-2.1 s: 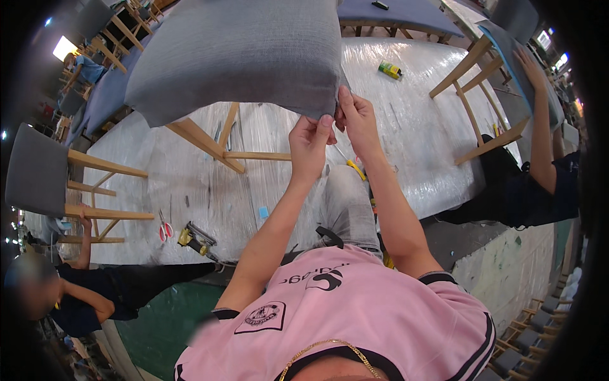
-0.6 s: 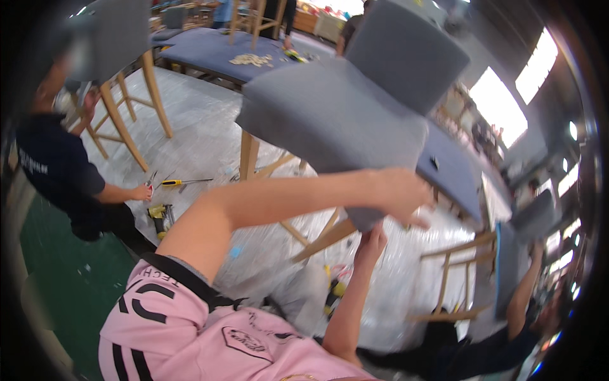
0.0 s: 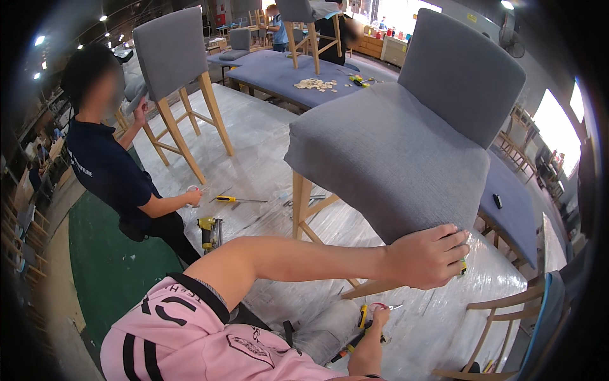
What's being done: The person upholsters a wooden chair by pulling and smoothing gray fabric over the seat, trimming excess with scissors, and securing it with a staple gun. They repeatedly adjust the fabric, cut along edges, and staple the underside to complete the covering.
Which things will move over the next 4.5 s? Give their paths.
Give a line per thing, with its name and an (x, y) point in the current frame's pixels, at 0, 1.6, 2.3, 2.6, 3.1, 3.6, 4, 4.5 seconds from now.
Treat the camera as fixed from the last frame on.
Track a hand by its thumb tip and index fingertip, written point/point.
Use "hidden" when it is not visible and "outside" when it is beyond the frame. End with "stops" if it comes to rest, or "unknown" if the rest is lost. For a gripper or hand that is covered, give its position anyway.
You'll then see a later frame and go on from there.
wooden chair with gray fabric: (390, 162) (400, 176) (386, 181) stops
red and white scissors: (384, 309) (381, 332) (373, 314) (363, 303) (374, 290) (377, 289) (377, 289) (370, 319)
left hand: (449, 272)/(448, 259) (424, 267)/(430, 243) (417, 265)/(423, 246) (414, 261)/(418, 244) (409, 258)/(410, 248) (409, 258)/(409, 249) (410, 260)/(411, 247) (413, 253)/(416, 242)
right hand: (376, 307)/(384, 307) (378, 331)/(391, 318) (362, 309)/(379, 297) (359, 292)/(372, 283) (367, 280)/(381, 271) (367, 281)/(382, 272) (367, 280)/(379, 275) (361, 312)/(368, 309)

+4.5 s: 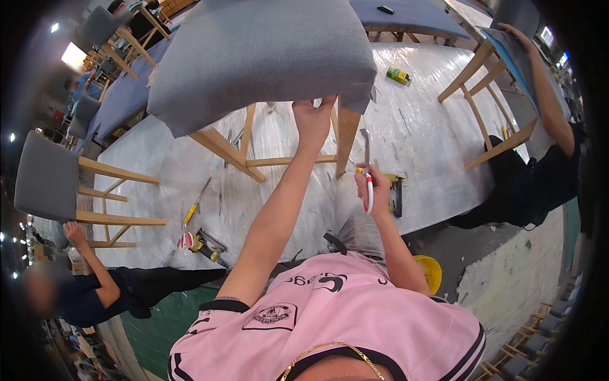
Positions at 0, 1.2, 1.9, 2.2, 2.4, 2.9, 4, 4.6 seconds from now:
wooden chair with gray fabric: (265, 65) (262, 65) (264, 66) (263, 65) (261, 59) (261, 59) (242, 41) (239, 36)
red and white scissors: (367, 173) (349, 151) (351, 151) (353, 151) (365, 168) (404, 214) stops
left hand: (337, 91)/(330, 82) (337, 101)/(337, 98) (336, 98)/(339, 99) (339, 101)/(340, 101) (333, 117)/(324, 106) (207, 174)/(207, 164) (165, 103)/(179, 108) (161, 96)/(173, 99)
right hand: (354, 175)/(357, 168) (335, 155)/(336, 138) (335, 155)/(338, 139) (338, 158)/(341, 144) (356, 170)/(358, 162) (402, 201)/(408, 203) (338, 76)/(339, 87) (329, 69)/(330, 79)

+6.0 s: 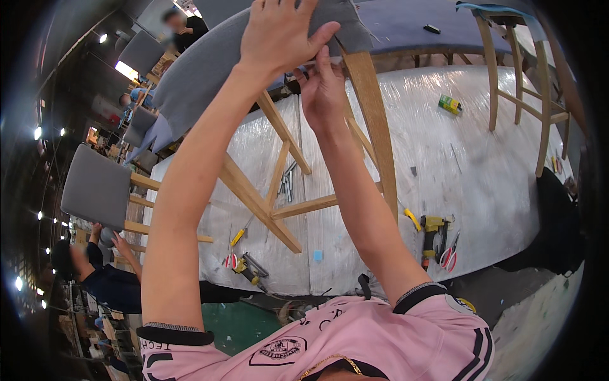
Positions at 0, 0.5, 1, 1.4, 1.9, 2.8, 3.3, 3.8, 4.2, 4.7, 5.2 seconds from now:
wooden chair with gray fabric: (266, 67) (266, 68) (268, 66) (265, 73) (259, 73) (260, 62) (264, 80) (271, 75) (274, 79) (269, 75) (266, 76)
yellow and black staple gun: (432, 237) (432, 237) (432, 237) (432, 237) (432, 237) (430, 231) (439, 232) (444, 205) (477, 191) (339, 137) (335, 118)
left hand: (337, 26)/outside (331, 49)/outside (338, 24)/outside (341, 41)/outside (328, 55)/outside (316, 39)/outside (328, 38)/outside (333, 40)/outside (324, 39)/outside (319, 42)/outside (312, 34)/outside
right hand: (325, 48)/(320, 40) (328, 56)/(315, 48) (330, 55)/(321, 42) (331, 62)/(323, 50) (329, 62)/(318, 53) (430, 231)/(418, 230) (449, 224)/(436, 226) (444, 197)/(437, 192) (446, 179)/(472, 164) (324, 122)/(338, 114) (315, 111)/(330, 104)

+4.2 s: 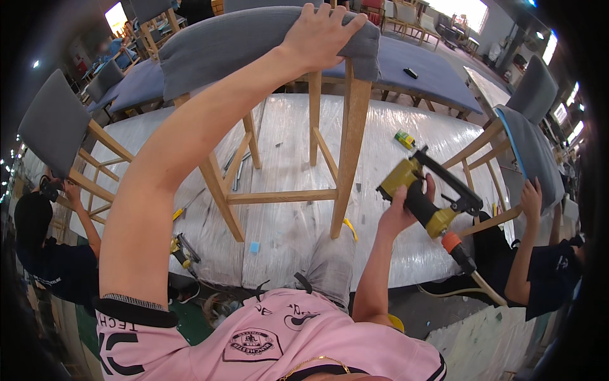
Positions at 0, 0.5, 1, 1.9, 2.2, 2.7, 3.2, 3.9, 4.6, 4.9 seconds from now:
wooden chair with gray fabric: (276, 67) (274, 61) (275, 59) (276, 40) (275, 37) (264, 46) (270, 62) (268, 106) (310, 99) (309, 94)
yellow and black staple gun: (426, 198) (335, 124) (335, 109) (379, 259) (372, 263) stops
left hand: (336, 50)/(364, 18) (331, 51)/(366, 20) (330, 43)/(362, 19) outside outside (300, 5)/(279, 9) (289, 16)/(278, 19) (196, 152)/(208, 143) (218, 66)/(242, 59) (218, 63)/(240, 55)
right hand: (400, 187)/(424, 179) (316, 112)/(332, 109) (311, 102)/(327, 100) (376, 249)/(374, 247) (370, 253)/(363, 251) (377, 192)/(371, 193) (354, 151)/(332, 156) (415, 65)/(409, 63) (429, 79)/(447, 85) (412, 43)/(422, 51)

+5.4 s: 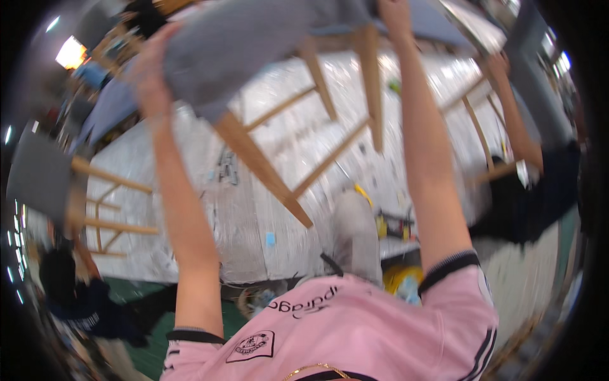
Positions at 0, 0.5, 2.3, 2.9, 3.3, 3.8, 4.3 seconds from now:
wooden chair with gray fabric: (262, 52) (239, 39) (231, 37) (233, 63) (239, 50) (273, 55) (278, 54)
red and white scissors: hidden hidden (408, 190) (350, 208) (348, 217) (289, 191) (250, 189)
left hand: (156, 41)/(178, 23) (108, 62)/(122, 38) (211, 41)/(167, 24) (251, 46)/(208, 8) (228, 71)/(176, 27) (218, 100)/(174, 33) (217, 104)/(178, 27)
right hand: outside (386, 238)/(390, 234) (405, 181)/(412, 177) (337, 188)/(338, 181) (351, 202)/(351, 195) (289, 170)/(289, 138) (245, 157)/(255, 112)

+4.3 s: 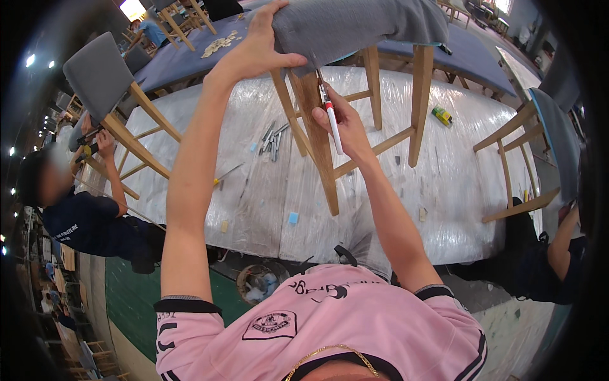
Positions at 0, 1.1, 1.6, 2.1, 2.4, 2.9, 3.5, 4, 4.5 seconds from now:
wooden chair with gray fabric: (357, 43) (358, 41) (350, 27) (350, 14) (340, 22) (346, 20) (350, 24) (344, 36) (350, 28)
red and white scissors: (328, 110) (331, 102) (421, 208) (421, 216) stops
left hand: (304, 64)/(290, 2) (302, 61)/(286, 0) (309, 20)/outside (311, 15)/outside (311, 18)/outside (330, 27)/outside (329, 25)/outside (327, 25)/outside (310, 29)/outside
right hand: (313, 110)/(325, 85) (314, 108)/(321, 88) (417, 199)/(418, 201) (401, 206)/(403, 204) (358, 109)/(352, 105) (313, 49)/(309, 51) (314, 41)/(307, 51) (301, 39)/(297, 43) (301, 48)/(297, 48)

